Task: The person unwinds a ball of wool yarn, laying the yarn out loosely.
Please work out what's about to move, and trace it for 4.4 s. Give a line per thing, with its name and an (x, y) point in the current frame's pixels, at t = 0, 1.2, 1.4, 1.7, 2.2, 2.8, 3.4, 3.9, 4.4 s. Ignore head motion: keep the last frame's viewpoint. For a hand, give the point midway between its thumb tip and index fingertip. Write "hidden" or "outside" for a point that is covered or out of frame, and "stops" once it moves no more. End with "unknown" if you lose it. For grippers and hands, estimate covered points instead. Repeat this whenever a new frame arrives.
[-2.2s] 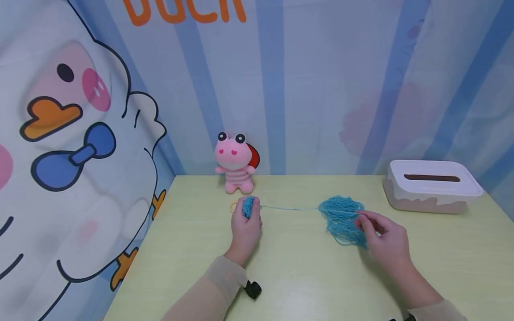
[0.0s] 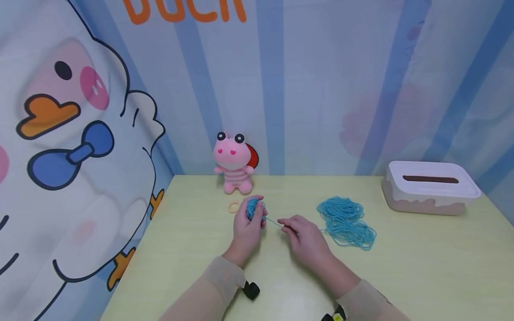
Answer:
left hand: (263, 197) (257, 196) (256, 196) (256, 197) (257, 196) (262, 196) (260, 195) (258, 196) (253, 195)
right hand: (278, 220) (344, 211) (351, 212) (359, 214) (357, 218) (288, 218) (286, 216) (327, 210) (355, 215)

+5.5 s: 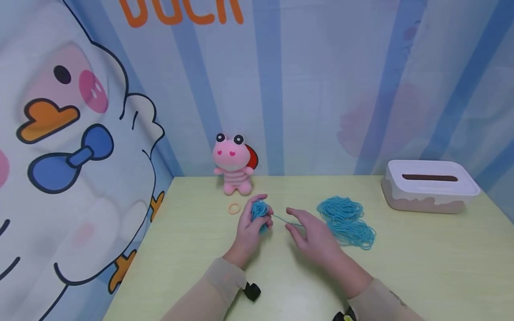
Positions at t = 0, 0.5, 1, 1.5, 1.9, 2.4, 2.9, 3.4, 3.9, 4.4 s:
ball of blue yarn: (259, 212) (257, 211) (257, 210) (249, 208) (251, 211) (257, 210) (262, 213) (259, 211) (252, 210) (247, 209)
left hand: (266, 202) (266, 200) (262, 196) (259, 197) (261, 205) (265, 202) (271, 205) (266, 201) (258, 197) (257, 196)
right hand: (284, 214) (282, 215) (311, 213) (341, 211) (357, 216) (330, 213) (275, 213) (293, 209) (333, 210) (360, 212)

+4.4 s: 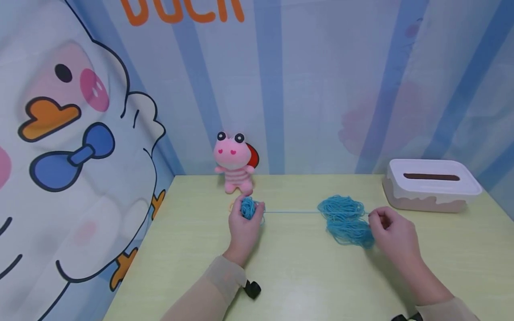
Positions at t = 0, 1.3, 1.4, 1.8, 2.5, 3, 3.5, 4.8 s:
ball of blue yarn: (248, 208) (257, 212) (256, 212) (258, 212) (262, 213) (256, 211) (250, 210) (252, 211)
loose pile of blue yarn: (345, 220) (335, 205) stops
right hand: (361, 211) (332, 214) (331, 212) (316, 207) (287, 213) (317, 211) (340, 213) (320, 214)

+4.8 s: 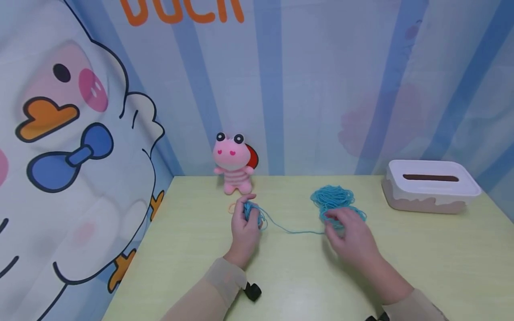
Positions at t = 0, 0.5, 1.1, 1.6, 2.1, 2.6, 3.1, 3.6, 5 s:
ball of blue yarn: (251, 212) (258, 214) (261, 214) (260, 214) (262, 216) (259, 214) (252, 211) (259, 214) (257, 211)
left hand: (256, 199) (262, 201) (266, 201) (266, 200) (267, 198) (265, 198) (258, 195) (264, 196) (259, 194)
right hand: (320, 215) (270, 214) (271, 209) (280, 210) (328, 205) (351, 215) (359, 224) (323, 216) (330, 213)

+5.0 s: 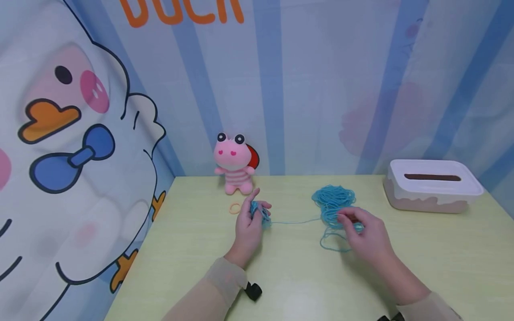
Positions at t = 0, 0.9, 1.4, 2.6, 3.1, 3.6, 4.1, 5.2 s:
left hand: (260, 194) (260, 195) (264, 196) (268, 199) (270, 202) (267, 201) (263, 203) (268, 202)
right hand: (331, 213) (354, 225) (308, 217) (312, 211) (345, 209) (344, 221) (349, 220) (298, 218)

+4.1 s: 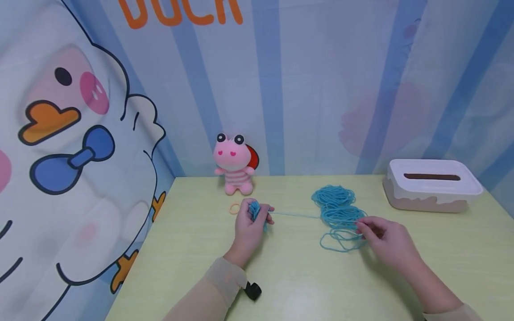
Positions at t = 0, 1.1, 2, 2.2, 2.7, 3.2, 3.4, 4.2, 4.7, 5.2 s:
ball of blue yarn: (255, 210) (256, 214) (252, 212) (252, 213) (264, 215) (266, 213) (263, 211) (262, 210) (266, 213) (268, 215)
left hand: (263, 203) (268, 202) (262, 205) (263, 204) (263, 202) (271, 202) (269, 204) (264, 202) (267, 201) (275, 207)
right hand: (348, 220) (297, 218) (298, 219) (318, 217) (343, 218) (346, 218) (346, 217) (354, 223) (288, 211) (281, 211)

